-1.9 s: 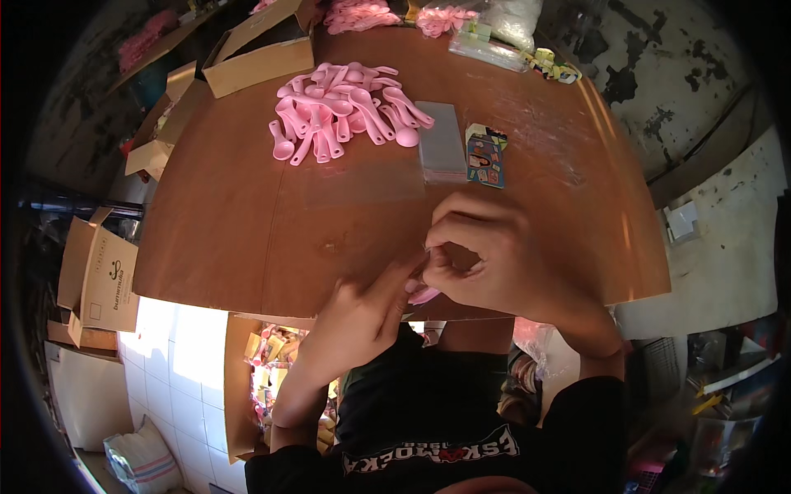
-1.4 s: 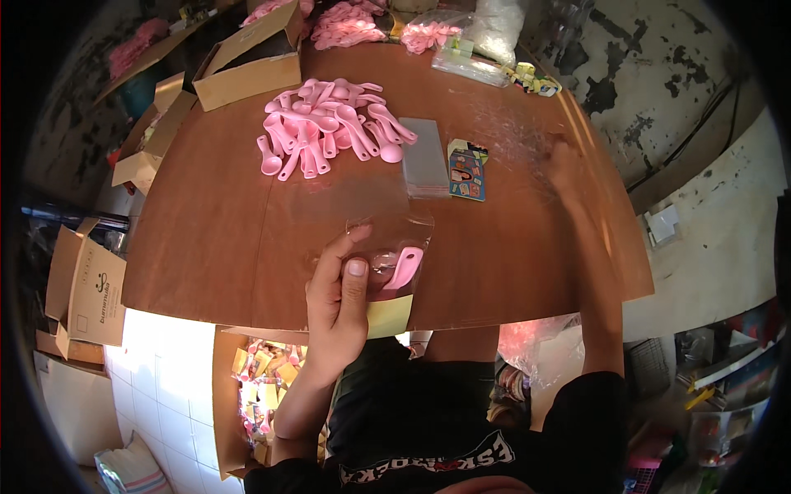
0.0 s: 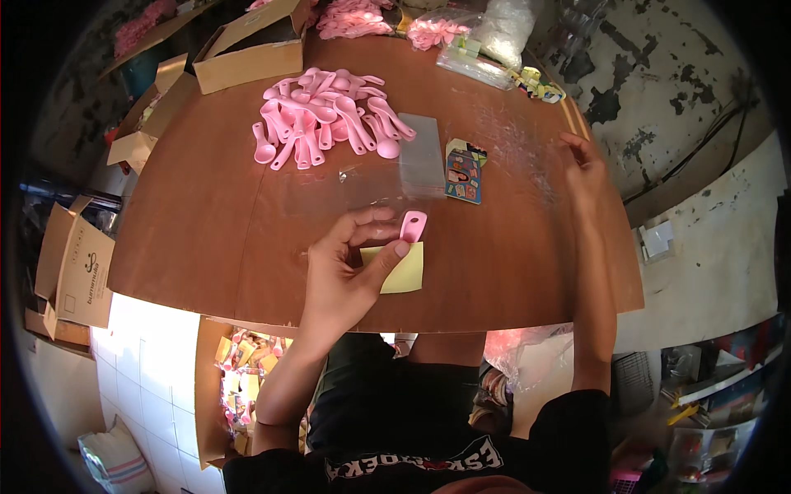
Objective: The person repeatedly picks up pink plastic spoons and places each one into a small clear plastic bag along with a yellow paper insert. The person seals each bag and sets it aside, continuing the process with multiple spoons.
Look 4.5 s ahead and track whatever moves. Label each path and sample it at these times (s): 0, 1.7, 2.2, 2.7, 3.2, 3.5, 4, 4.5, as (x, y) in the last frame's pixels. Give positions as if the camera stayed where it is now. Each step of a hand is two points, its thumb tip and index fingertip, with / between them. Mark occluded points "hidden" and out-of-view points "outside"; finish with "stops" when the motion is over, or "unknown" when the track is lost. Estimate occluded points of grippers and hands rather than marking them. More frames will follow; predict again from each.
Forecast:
clear bag with pink spoon and yellow card: (393, 245) (367, 305) hidden hidden hidden hidden hidden hidden
small clear plastic bag: (345, 189) (345, 189) (342, 179) (353, 211) (359, 217) (370, 221) (365, 209) (361, 234)
yellow-backed printed card: (465, 172) (465, 172) (465, 172) (465, 172) (465, 172) (457, 171) (420, 295) (368, 323)
left hand: (403, 246)/(390, 213) (353, 306)/(348, 280) (317, 401)/(317, 380) (345, 261)/(356, 235) (345, 240)/(342, 220) (361, 251)/(360, 226) (364, 237)/(363, 214) (363, 235)/(354, 201)
right hand: (554, 148)/(554, 141) (423, 277)/(417, 239) (394, 197)/(395, 177) (361, 224)/(357, 234) (457, 203)/(454, 182) (469, 197)/(466, 183) (460, 244)/(459, 244) (434, 274)/(430, 266)

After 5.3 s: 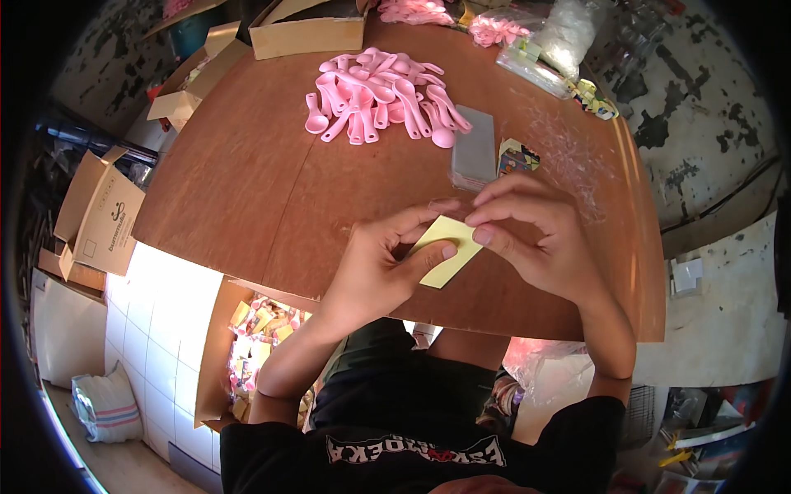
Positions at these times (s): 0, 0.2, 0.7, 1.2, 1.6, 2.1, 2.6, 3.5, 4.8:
small clear plastic bag: (426, 228) (437, 240) (432, 235) (394, 226) (382, 224) (379, 216) (434, 238) (431, 243) (456, 238)
yellow-backed printed card: (444, 249) (449, 260) (418, 259) (354, 259) (313, 249) (319, 254) (431, 285) (420, 294) (438, 321)
pink plastic spoon: hidden hidden hidden hidden hidden (429, 91) (460, 189) (464, 200) (468, 252)
left hand: (451, 248)/(452, 204) (451, 250)/(456, 209) (450, 244)/(443, 193) (394, 248)/(384, 212) (385, 252)/(375, 214) (383, 243)/(377, 205) (441, 253)/(432, 207) (445, 258)/(438, 208) (453, 227)/(461, 203)
right hand: (481, 232)/(478, 213) (479, 256)/(467, 235) (463, 236)/(446, 228) (400, 117)/(397, 110) (371, 86)/(371, 80) (422, 96)/(448, 36) (470, 176)/(486, 124) (470, 187)/(492, 140) (486, 204)/(481, 184)

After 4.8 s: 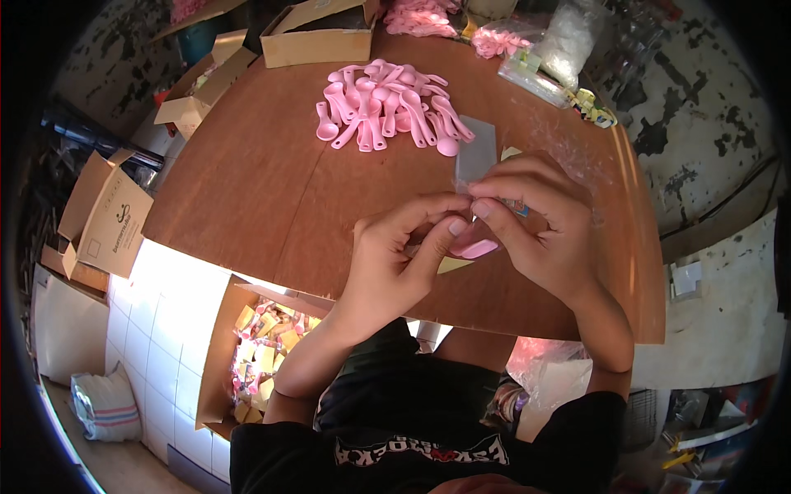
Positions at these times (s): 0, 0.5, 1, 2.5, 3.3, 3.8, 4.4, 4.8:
small clear plastic bag: (460, 235) (485, 273) (468, 228) (445, 229) (431, 250) (427, 259) (424, 256) (422, 254)
yellow-backed printed card: (451, 263) (461, 294) (449, 259) (445, 252) (428, 265) (422, 272) (422, 268) (420, 266)
pink plastic spoon: (471, 248) (480, 289) (468, 242) (464, 222) (449, 230) (445, 235) (445, 232) (444, 229)
left hand: (456, 226)/(464, 204) (475, 267)/(488, 250) (447, 213)/(453, 185) (458, 242)/(442, 189) (407, 221)/(417, 209) (395, 226)/(409, 221) (409, 231)/(413, 215) (425, 253)/(421, 220)
right hand: (487, 203)/(482, 185) (520, 239)/(523, 234) (603, 190)/(602, 181) (479, 209)/(470, 200) (466, 225)/(459, 215) (465, 229)/(452, 226) (445, 254)/(450, 226) (439, 256)/(446, 216)

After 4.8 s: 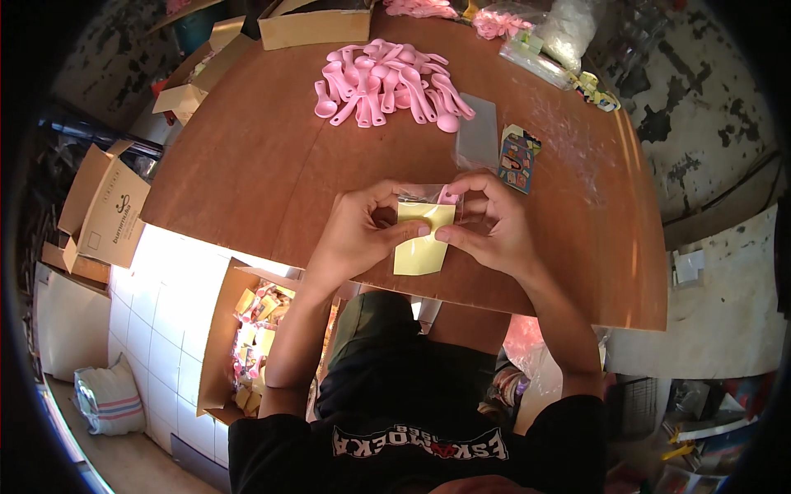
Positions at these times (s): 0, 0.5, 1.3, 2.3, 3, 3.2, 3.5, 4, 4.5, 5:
small clear plastic bag: hidden hidden (480, 134) (480, 139) (482, 142) (464, 172) (459, 186) (411, 205) (417, 203) (451, 234)
yellow-backed printed card: (518, 158) (518, 158) (518, 158) (518, 158) (518, 158) (518, 158) (518, 158) (533, 152) (542, 138) (539, 107)
left hand: (427, 226)/(423, 193) (260, 327)/(239, 274) outside (452, 229)/(449, 213) (454, 178)/(460, 149) (459, 170)/(484, 136) (443, 196)/(443, 185) (406, 183)/(401, 173) (409, 190)/(414, 170) (450, 210)/(459, 196)
right hand: (442, 229)/(449, 189) (462, 201)/(475, 160) (492, 148)/(493, 143) (488, 154)/(488, 155) (508, 143)/(513, 145) (486, 180)/(493, 178) (518, 170)/(519, 160) (518, 184)/(519, 161) (546, 152)/(549, 146) (552, 135)/(547, 124)

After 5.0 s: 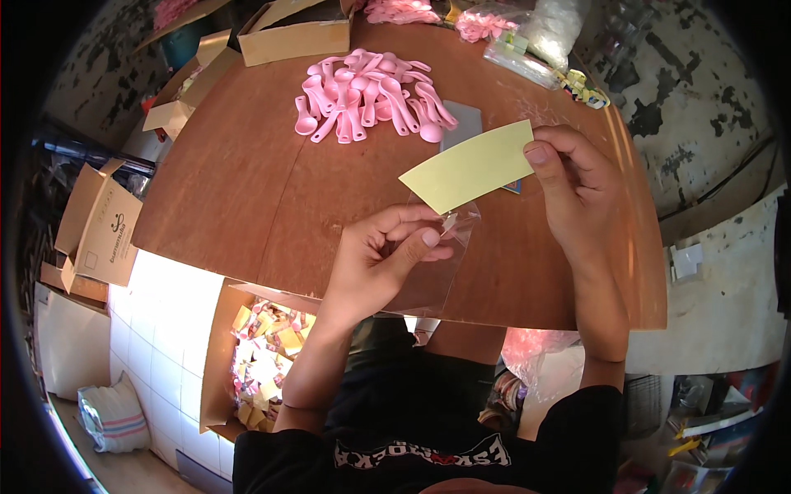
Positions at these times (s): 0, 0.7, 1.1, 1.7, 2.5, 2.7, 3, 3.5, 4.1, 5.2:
small clear plastic bag: (433, 257) (393, 237) (397, 225) (426, 251) (438, 246) (423, 248) (387, 242) (380, 243) (398, 250) (414, 229)
yellow-backed printed card: (470, 167) (401, 294) (392, 197) (478, 206) (330, 275) (312, 276) (300, 276) (310, 274) (352, 291) (394, 262)
pink plastic spoon: hidden hidden hidden hidden (429, 106) (429, 106) (429, 106) (429, 106) (431, 105) (434, 153)
left hand: (429, 232)/(439, 217) (405, 229)/(356, 196) (398, 226)/(396, 194) (443, 252)/(441, 229) (438, 260)/(427, 210) (431, 263)/(421, 217) (401, 272)/(384, 228) (395, 271)/(377, 233) (414, 279)/(397, 238) (433, 258)/(408, 204)
right hand: (533, 149)/(528, 136) (461, 230)/(443, 230) (481, 195)/(468, 193) (507, 173)/(507, 165) (459, 255)/(439, 251) (444, 268)/(426, 260) (429, 213)/(407, 212) (459, 126)/(453, 115) (443, 110)/(448, 111) (485, 182)/(472, 171)

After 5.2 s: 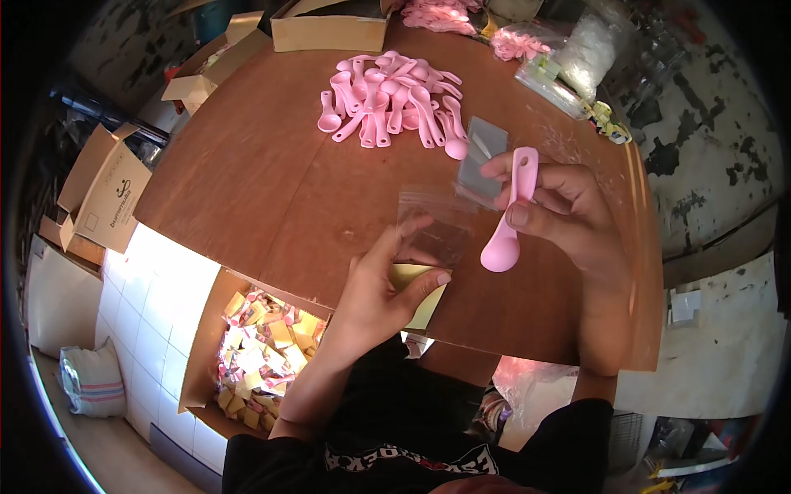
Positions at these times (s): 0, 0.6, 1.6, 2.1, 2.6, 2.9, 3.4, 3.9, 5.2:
small clear plastic bag: (428, 247) (442, 245) (440, 250) (442, 270) (473, 300) (492, 318) (439, 276) (471, 263) (458, 241)
yellow-backed printed card: (418, 294) (430, 291) (441, 287) (441, 313) (436, 316) (433, 319) (428, 323) (467, 303) (448, 273)
pink plastic spoon: (512, 212) (515, 223) (491, 261) (446, 305) (441, 308) (439, 309) (435, 311) (506, 305) (472, 246)
left hand: (444, 278)/(425, 220) (437, 262)/(435, 255) (451, 269)/(444, 232) (445, 287)/(442, 239) (437, 306)/(449, 273) (449, 328)/(472, 295) (432, 298)/(415, 239) (475, 284)/(470, 249) (436, 226)/(440, 210)
right hand: (513, 214)/(499, 200) (491, 204)/(481, 198) (464, 224)/(486, 175) (472, 251)/(481, 234) (496, 255)/(497, 252) (533, 270)/(542, 267) (601, 183)/(600, 177) (503, 261)/(502, 232) (489, 237)/(483, 227)

